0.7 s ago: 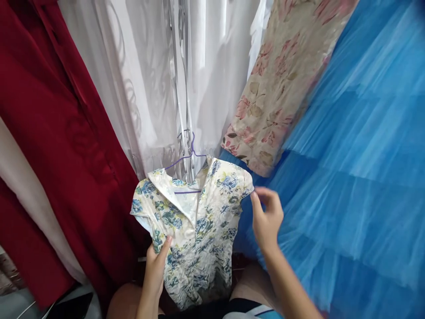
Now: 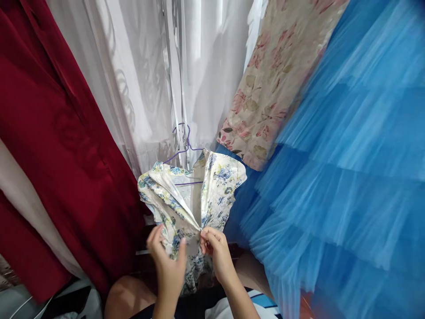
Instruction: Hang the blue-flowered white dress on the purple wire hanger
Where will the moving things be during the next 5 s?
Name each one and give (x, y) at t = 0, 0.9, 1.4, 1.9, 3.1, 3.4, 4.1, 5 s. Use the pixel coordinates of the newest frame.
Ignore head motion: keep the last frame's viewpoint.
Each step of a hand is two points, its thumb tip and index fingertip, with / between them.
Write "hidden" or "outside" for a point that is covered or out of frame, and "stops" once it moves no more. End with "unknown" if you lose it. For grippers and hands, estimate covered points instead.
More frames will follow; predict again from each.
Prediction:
blue-flowered white dress: (191, 217) (190, 209) (192, 206) (203, 203) (199, 271) (176, 228) (174, 208) (192, 217)
left hand: (181, 239)/(163, 226) (190, 219)/(193, 215) (191, 162)/(191, 166) (155, 192)/(155, 199) (179, 273)/(171, 267) (148, 204)/(150, 203) (143, 173)/(145, 158) (161, 171)/(162, 166)
right hand: (201, 232)/(202, 245) (197, 159)/(196, 167) (197, 175)/(197, 183) (198, 205)/(201, 213) (222, 254)/(224, 257) (206, 185)/(202, 178) (196, 183)/(197, 185) (216, 166)/(220, 155)

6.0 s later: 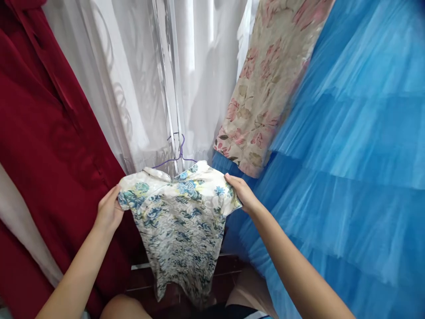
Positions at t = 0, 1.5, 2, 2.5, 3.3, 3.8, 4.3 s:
blue-flowered white dress: (183, 223) hidden (167, 228) (172, 218) (173, 224) (170, 211) (187, 224)
purple wire hanger: (181, 163) hidden (170, 169) stops
right hand: (228, 172)/(218, 180) (222, 260)/(208, 265) (183, 230)/(184, 239) (190, 243)/(193, 256) (174, 180)/(174, 187) (180, 199)/(187, 206) (190, 236)/(193, 242)

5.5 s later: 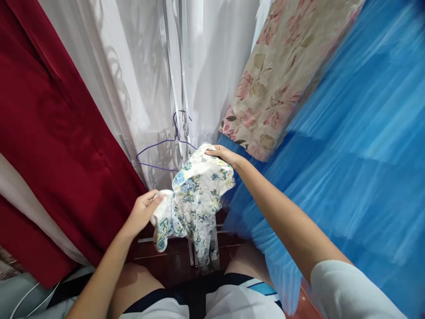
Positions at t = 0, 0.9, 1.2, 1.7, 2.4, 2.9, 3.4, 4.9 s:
blue-flowered white dress: (196, 199) (186, 201) (196, 190) (148, 258) (190, 200) (191, 205) (179, 207) (199, 197)
purple wire hanger: (175, 150) (175, 150) (179, 133) (127, 189) (188, 134) (193, 147) stops
left hand: (164, 199)/(166, 201) (144, 151)/(147, 143) (153, 146)/(149, 150) (141, 156)/(157, 176) (141, 186)/(150, 179) (155, 215)/(154, 209) (153, 224)/(145, 217) (189, 154)/(191, 156)
right hand: (205, 154)/(204, 155) (219, 162)/(216, 161) (231, 129)/(225, 138) (197, 185)/(192, 178) (244, 148)/(238, 155) (246, 197)/(244, 196) (193, 212)/(196, 222) (194, 161)/(198, 167)

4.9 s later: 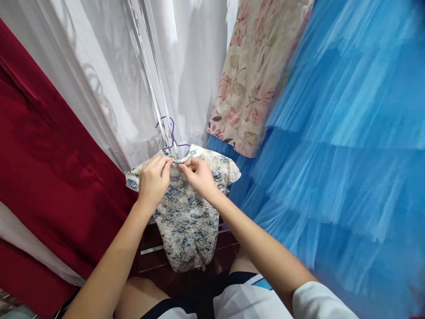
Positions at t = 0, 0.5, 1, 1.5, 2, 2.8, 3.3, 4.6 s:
blue-flowered white dress: (186, 202) (194, 192) (216, 218) (185, 253) (183, 228) (177, 206) (177, 204) (192, 205)
left hand: (171, 161)/(175, 162) (135, 190)/(137, 187) (183, 197)/(190, 199) (187, 222)/(192, 209) (154, 229)/(152, 237) (134, 179)/(133, 179) (138, 172)/(137, 176) (129, 182)/(132, 178)
right hand: (179, 167)/(183, 172) (190, 191)/(193, 195) (219, 199)/(219, 210) (190, 219)/(189, 221) (197, 192)/(201, 191) (193, 170)/(199, 175) (193, 177)/(198, 183) (222, 149)/(210, 160)

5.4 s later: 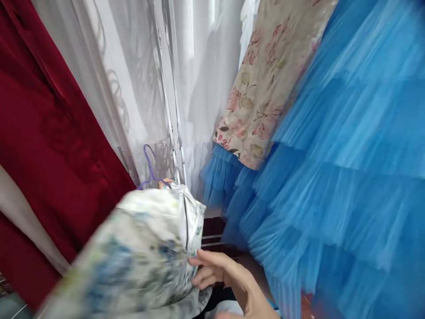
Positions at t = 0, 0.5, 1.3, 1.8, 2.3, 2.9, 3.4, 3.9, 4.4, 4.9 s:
blue-flowered white dress: hidden hidden (167, 222) (170, 221) (174, 216) (174, 214) (169, 217) (170, 210) (170, 211) (178, 216)
right hand: outside/(199, 258) (207, 279)/(196, 273) (182, 229)/(188, 236) (185, 238)/(186, 242) (183, 245)/(187, 253) (176, 167)/(176, 167) (175, 174)/(178, 181) (172, 182)/(171, 187) (171, 182)/(176, 188) (187, 205)/(191, 210)

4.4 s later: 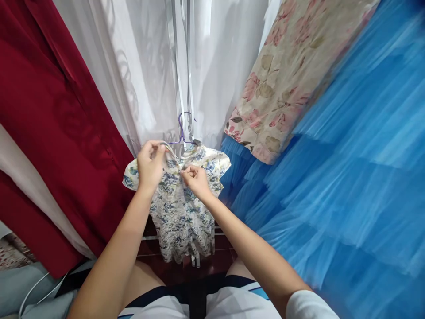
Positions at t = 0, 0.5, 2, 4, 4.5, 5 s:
blue-flowered white dress: (181, 199) (187, 206) (192, 205) (192, 211) (195, 210) (188, 212)
purple wire hanger: (183, 144) (183, 144) (183, 144) (206, 141) (192, 150) (192, 150)
left hand: (162, 146)/(163, 146) (155, 190)/(155, 191) (152, 196)/(152, 197) (148, 181)/(170, 181) (165, 219)/(162, 213) (176, 239)/(172, 229)
right hand: (182, 172)/(187, 178) (197, 195)/(201, 201) (208, 153)/(208, 157) (248, 168)/(242, 171) (241, 160)/(232, 160) (192, 231)/(193, 243)

